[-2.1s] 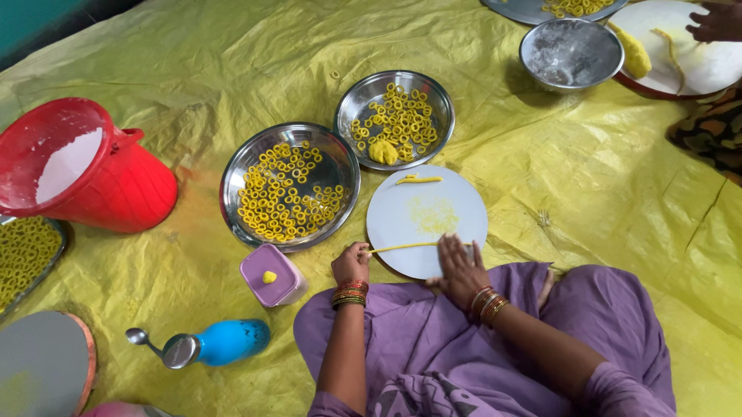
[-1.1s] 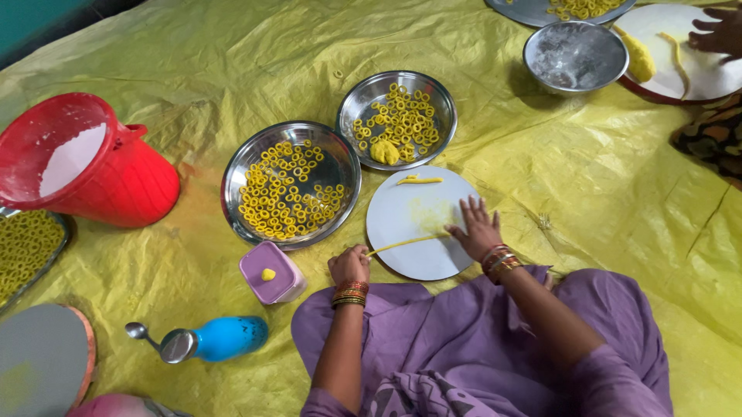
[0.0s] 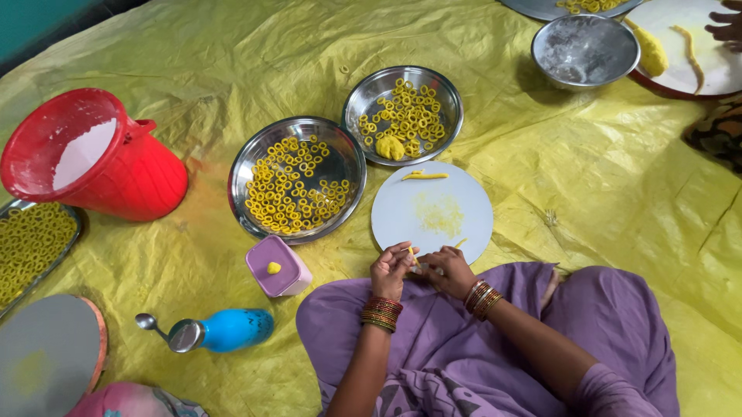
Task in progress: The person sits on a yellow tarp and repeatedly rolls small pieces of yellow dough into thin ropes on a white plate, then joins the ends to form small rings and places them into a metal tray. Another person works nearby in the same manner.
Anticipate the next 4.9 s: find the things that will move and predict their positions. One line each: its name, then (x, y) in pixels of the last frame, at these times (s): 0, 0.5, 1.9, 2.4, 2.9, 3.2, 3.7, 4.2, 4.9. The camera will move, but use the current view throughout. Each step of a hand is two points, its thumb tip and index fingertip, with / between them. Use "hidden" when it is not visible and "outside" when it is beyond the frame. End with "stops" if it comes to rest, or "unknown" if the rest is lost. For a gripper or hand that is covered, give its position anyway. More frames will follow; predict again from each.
long yellow dough rope: (414, 255) (417, 258) (432, 247) (432, 247) (432, 247) (432, 247) (432, 247) (425, 255) (426, 258)
small yellow dough ring: hidden hidden (407, 263) (411, 263) (411, 262) (408, 173) hidden hidden hidden
left hand: (411, 255)/(409, 245) (415, 263)/(415, 248) (412, 268)/(405, 251) (411, 269)/(404, 246) (403, 259)/(403, 248) (392, 254)/(393, 245) (420, 252)/(433, 240) (424, 233)/(424, 234) (407, 256)/(410, 250)
right hand: (423, 272)/(420, 264) (425, 271)/(419, 259) (447, 241)/(449, 223) (421, 266)/(414, 253) (420, 264)/(415, 262) (416, 186)/(413, 174) (451, 266)/(443, 251) (443, 269)/(439, 248) (436, 270)/(432, 260)

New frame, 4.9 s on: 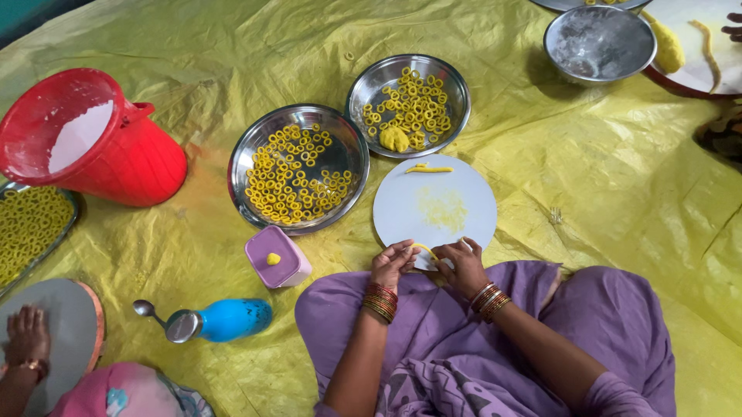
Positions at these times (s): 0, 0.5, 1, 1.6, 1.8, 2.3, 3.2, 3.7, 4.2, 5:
long yellow dough rope: (428, 251) (425, 252) (426, 255) (432, 245) (433, 242) (438, 236) stops
left hand: (409, 249)/(412, 242) (424, 255)/(420, 240) (419, 256)/(422, 241) (412, 251)/(407, 237) (411, 253)/(409, 241) (418, 255)/(417, 241) stops
right hand: (438, 264)/(435, 253) (437, 263)/(431, 253) (434, 262)/(431, 255) (445, 244)/(448, 229) (450, 241)/(448, 234) (429, 261)/(426, 247) (435, 259)/(434, 249) (440, 255)/(435, 244) (441, 257)/(436, 244) (433, 256)/(437, 251)

